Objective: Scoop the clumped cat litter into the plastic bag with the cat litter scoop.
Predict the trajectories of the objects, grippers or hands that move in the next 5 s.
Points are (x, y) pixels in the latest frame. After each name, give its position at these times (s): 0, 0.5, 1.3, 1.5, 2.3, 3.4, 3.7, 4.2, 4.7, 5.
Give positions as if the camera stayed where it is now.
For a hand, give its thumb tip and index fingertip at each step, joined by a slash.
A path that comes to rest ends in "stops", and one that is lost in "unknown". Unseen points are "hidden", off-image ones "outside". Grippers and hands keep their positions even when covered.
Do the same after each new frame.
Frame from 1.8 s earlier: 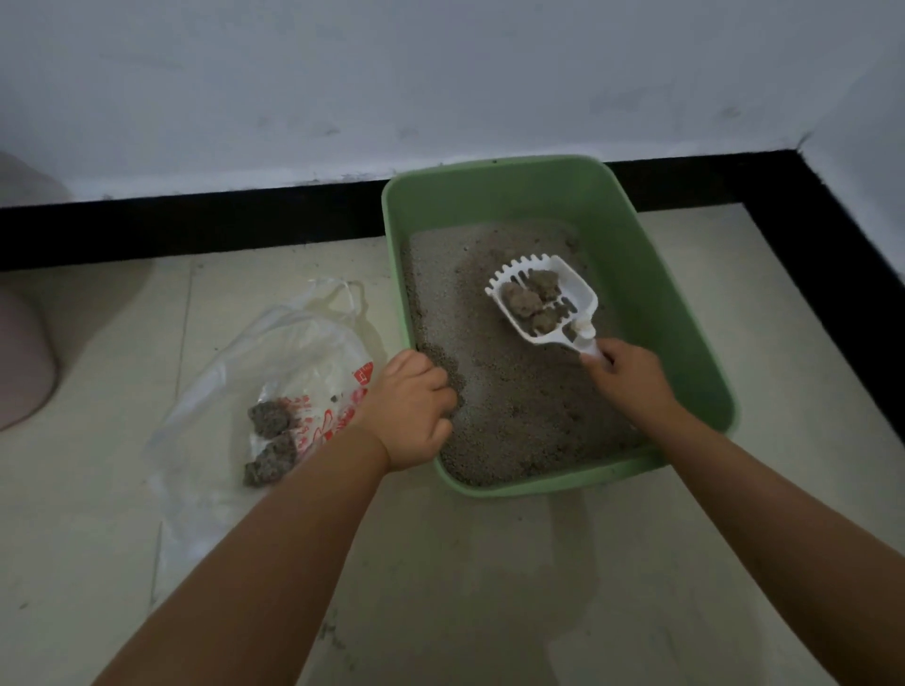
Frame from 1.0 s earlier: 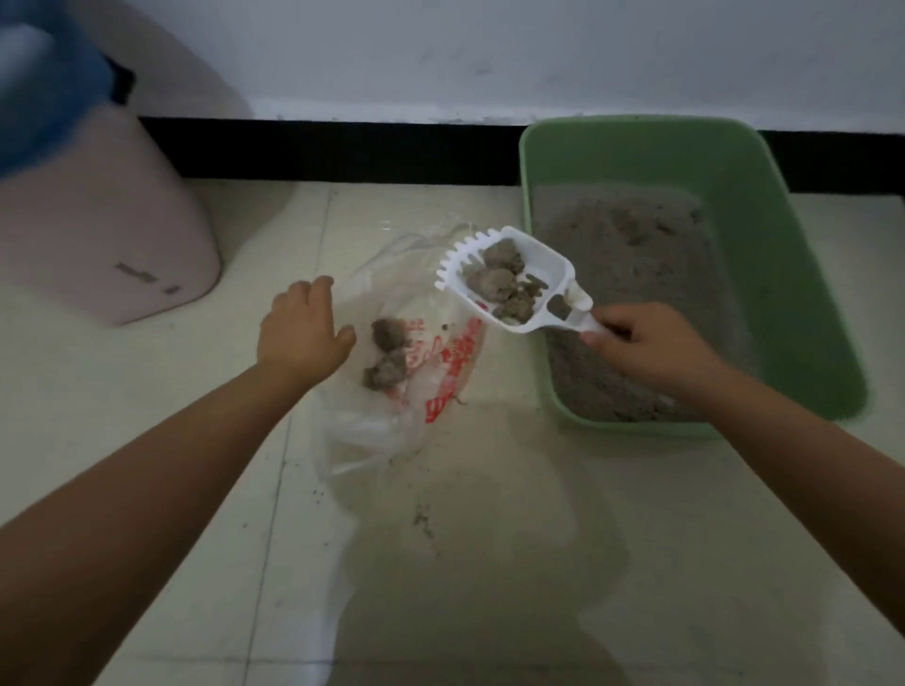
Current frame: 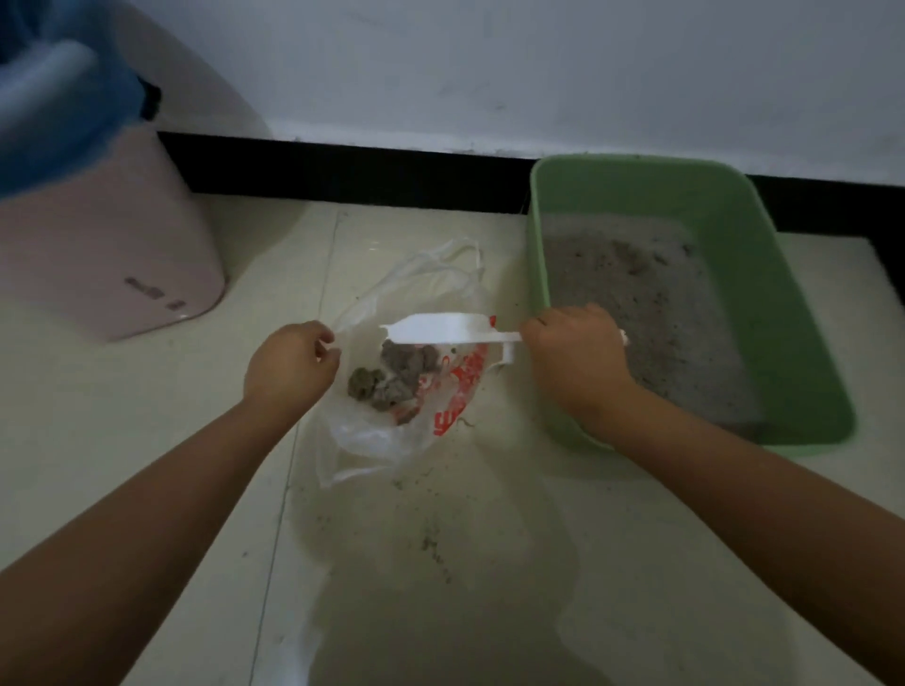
white slotted litter scoop: (452, 330) (720, 311) (622, 340) (613, 326) (671, 286) (479, 311) (443, 322) (700, 300) (693, 297) (646, 264)
translucent plastic bag with red print: (404, 368) (404, 341) (404, 341) (404, 341) (404, 341) (414, 365) (416, 366) (402, 337) stops
left hand: (334, 340)/(326, 328) (554, 346)/(538, 350) (576, 365)/(557, 370) (576, 365)/(557, 371) (573, 368)/(555, 373) (372, 358)/(344, 314) (352, 361)/(338, 315) (508, 327)/(501, 333) (570, 320)/(547, 336) (568, 318)/(548, 331)
right hand: (549, 366)/(549, 386) (752, 332)/(806, 374) (628, 350)/(667, 371) (623, 340)/(656, 361) (699, 326)/(735, 355) (546, 354)/(546, 350) (539, 345)/(531, 364) (731, 327)/(752, 362) (709, 318)/(738, 333) (646, 283)/(665, 303)

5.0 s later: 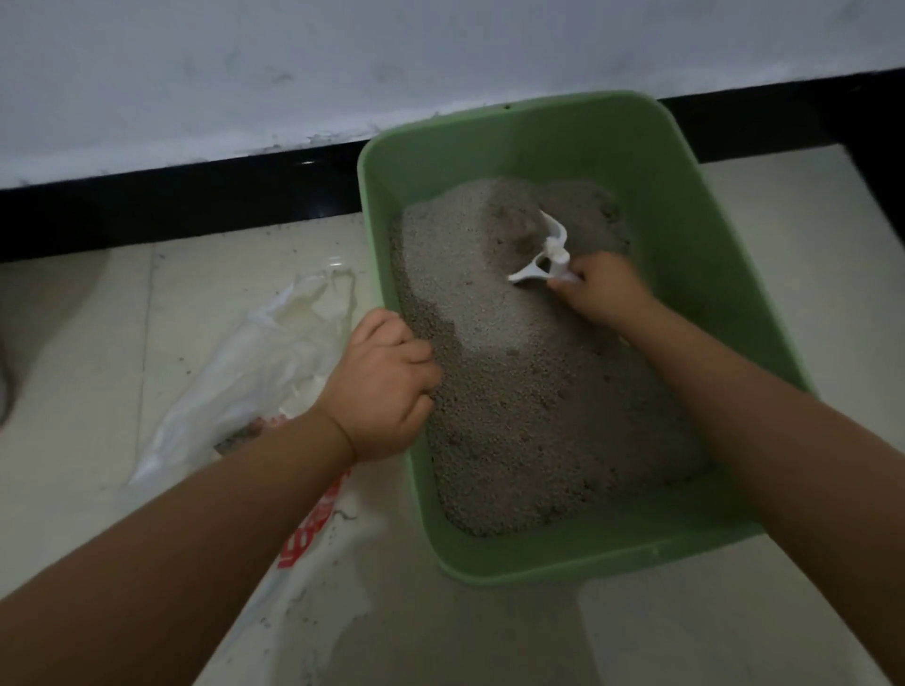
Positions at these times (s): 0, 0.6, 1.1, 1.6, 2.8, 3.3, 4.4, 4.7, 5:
white slotted litter scoop: (544, 255) (583, 246) (613, 301) (596, 327) (577, 338) (536, 338) (266, 451) (232, 470) (259, 512)
translucent plastic bag with red print: (247, 410) (247, 410) (247, 410) (247, 410) (247, 410) (276, 439) (270, 461) (269, 460) (263, 455)
left hand: (425, 376)/(411, 390) (424, 379)/(407, 393) (428, 422)/(414, 427) (462, 503)/(435, 479) (309, 470)/(306, 431) (153, 482)/(126, 423) (125, 460)/(143, 464) (87, 473)/(113, 471) (68, 479)/(94, 477)
right hand: (551, 278)/(575, 304) (608, 294)/(609, 312) (654, 361)/(695, 403) (637, 379)/(661, 406) (616, 393)/(652, 441) (571, 400)/(582, 425) (345, 480)/(354, 450) (357, 507)/(353, 494) (356, 494)/(340, 493)

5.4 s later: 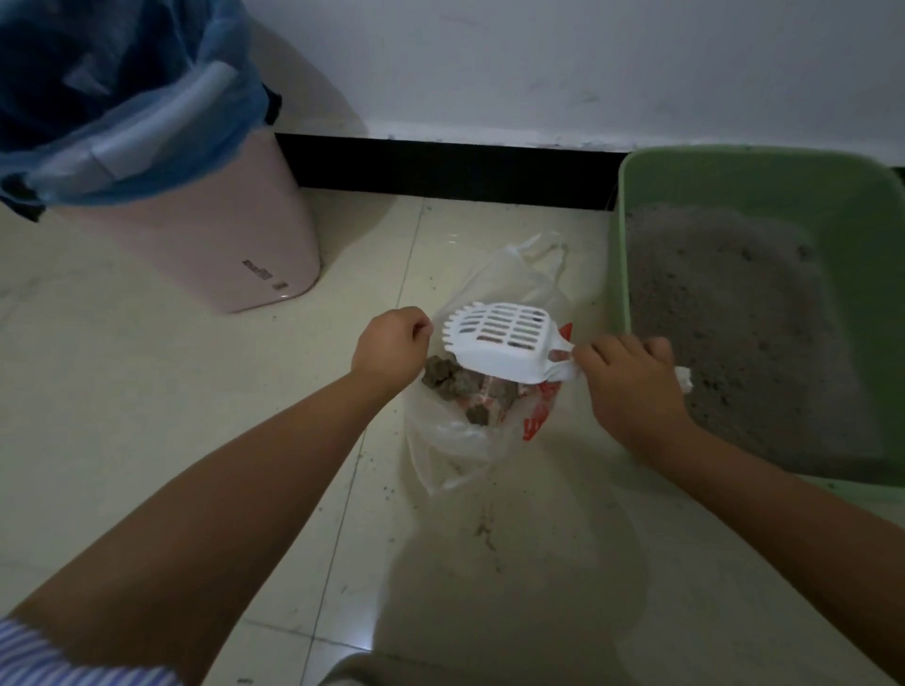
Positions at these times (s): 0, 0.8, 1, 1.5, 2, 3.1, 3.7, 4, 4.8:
white slotted litter scoop: (512, 344) (513, 362) (533, 342) (495, 358) (547, 312) (828, 290) (805, 245) (813, 247) (811, 274)
translucent plastic bag with red print: (481, 371) (476, 370) (474, 370) (482, 368) (464, 330) stops
left hand: (418, 319)/(420, 327) (414, 315)/(415, 326) (426, 304)/(430, 314) (488, 318)/(473, 307) (479, 271)/(460, 256) (646, 310)/(639, 310) (643, 308)/(634, 308) stops
right hand: (602, 372)/(586, 371) (598, 384)/(572, 368) (636, 374)/(600, 350) (574, 365)/(565, 374) (642, 347)/(622, 337) (846, 315)/(857, 331) (829, 275)/(800, 302) (831, 287)/(814, 308) (812, 311)/(807, 327)

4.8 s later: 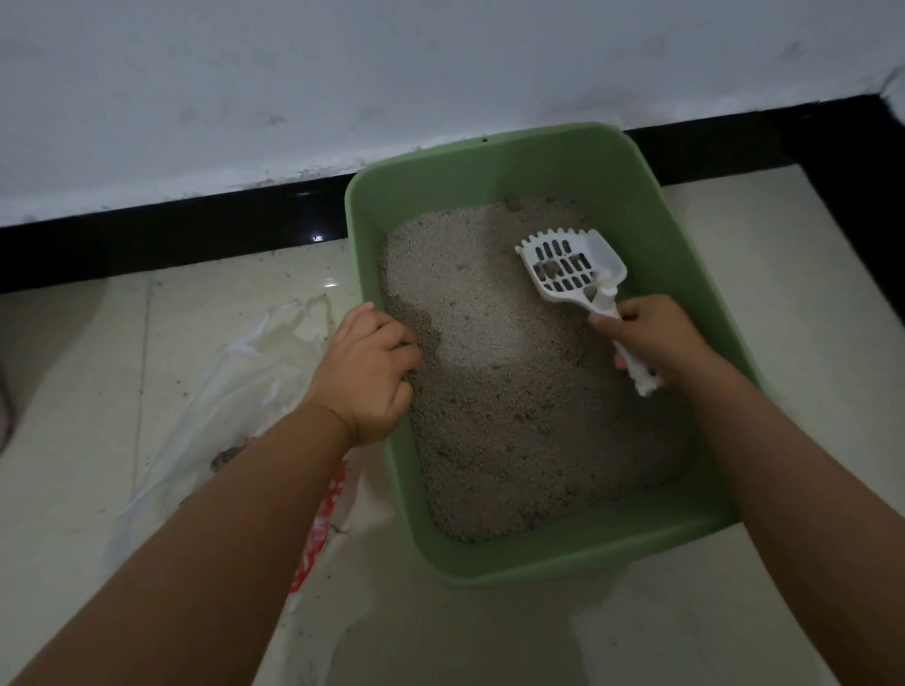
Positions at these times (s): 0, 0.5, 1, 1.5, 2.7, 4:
white slotted litter scoop: (578, 272) (540, 253) (544, 226) (613, 366) (469, 321) (540, 343)
left hand: (403, 375)/(402, 365) (402, 375)/(407, 366) (400, 376)/(406, 366) (398, 433)/(400, 421) (404, 437)/(397, 427) (405, 444)/(398, 433)
right hand: (589, 314)/(591, 330) (542, 292)/(545, 312) (547, 286)/(545, 305) (669, 424)/(694, 432) (481, 341)/(498, 340) (582, 403)/(592, 386)

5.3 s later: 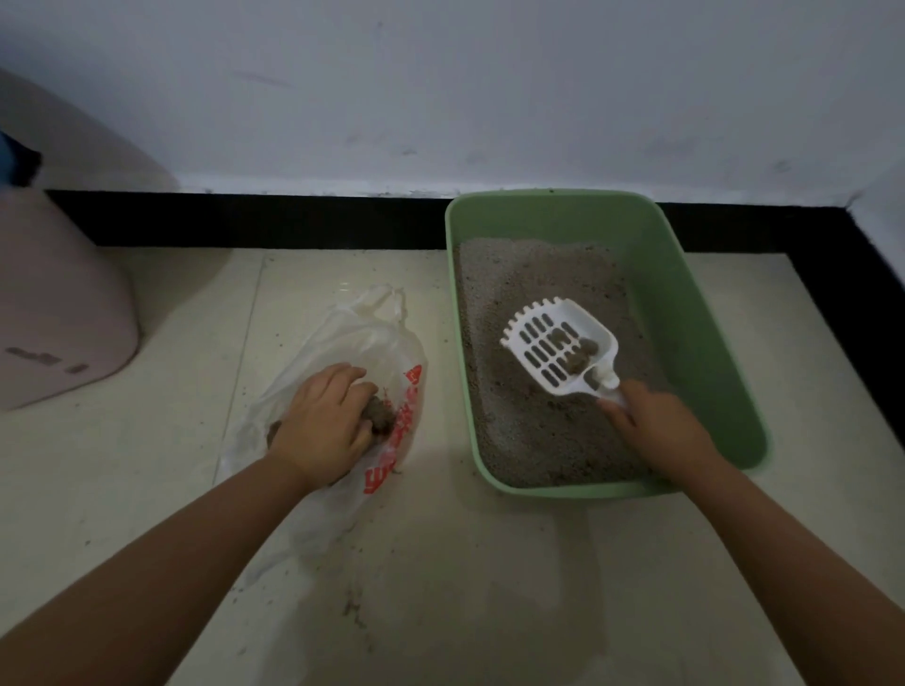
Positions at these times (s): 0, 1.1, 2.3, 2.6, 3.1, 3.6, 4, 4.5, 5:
white slotted litter scoop: (568, 351) (327, 418) (701, 425) (640, 428) (538, 397) (581, 344) (653, 411) (551, 444) (579, 386)
translucent plastic bag with red print: (337, 417) (330, 424) (325, 386) stops
left hand: (363, 426)/(357, 413) (216, 380)/(223, 384) (500, 398)/(480, 400) (485, 383)/(480, 380) (481, 381)/(474, 380) (476, 385)/(467, 384) stops
right hand: (602, 390)/(614, 388) (443, 500)/(431, 471) (751, 442)/(765, 449) (696, 437)/(693, 440) (577, 409)/(573, 397) (633, 381)/(623, 358) (723, 386)/(712, 386) (615, 443)/(600, 444) (636, 415)/(627, 410)

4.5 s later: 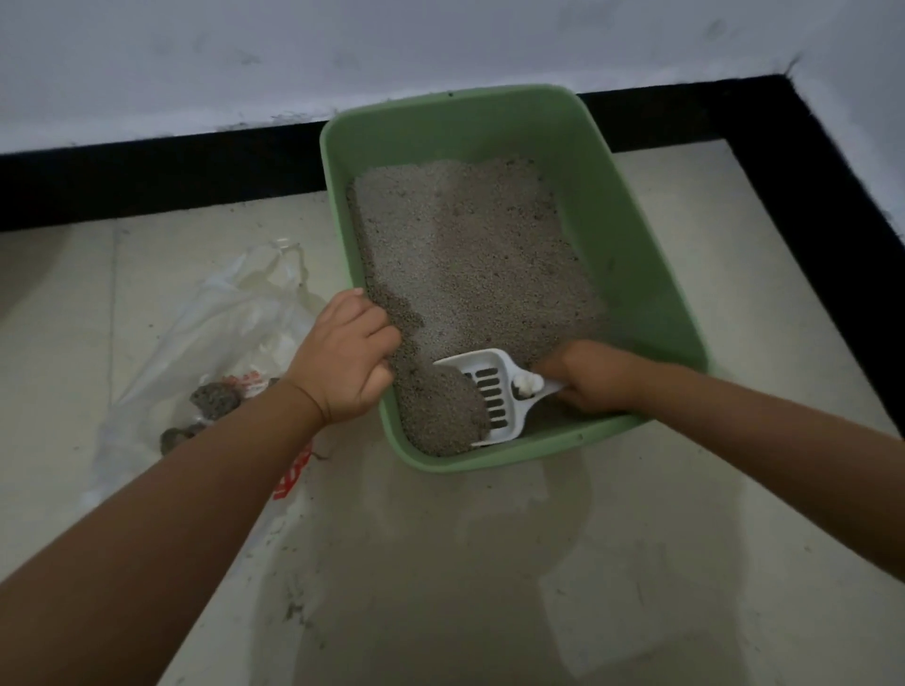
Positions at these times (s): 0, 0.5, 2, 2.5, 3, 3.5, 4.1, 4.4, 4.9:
white slotted litter scoop: (488, 396) (509, 328) (494, 272) (462, 235) (465, 233) (510, 252) (555, 242) (538, 217) (523, 213)
right hand: (554, 384)/(540, 387) (572, 351)/(564, 346) (529, 290)/(525, 268) (487, 262)/(484, 254) (520, 284)/(510, 278) (562, 302)/(556, 294) (590, 266)/(598, 276) (569, 241)/(575, 249) (560, 263)/(562, 265)

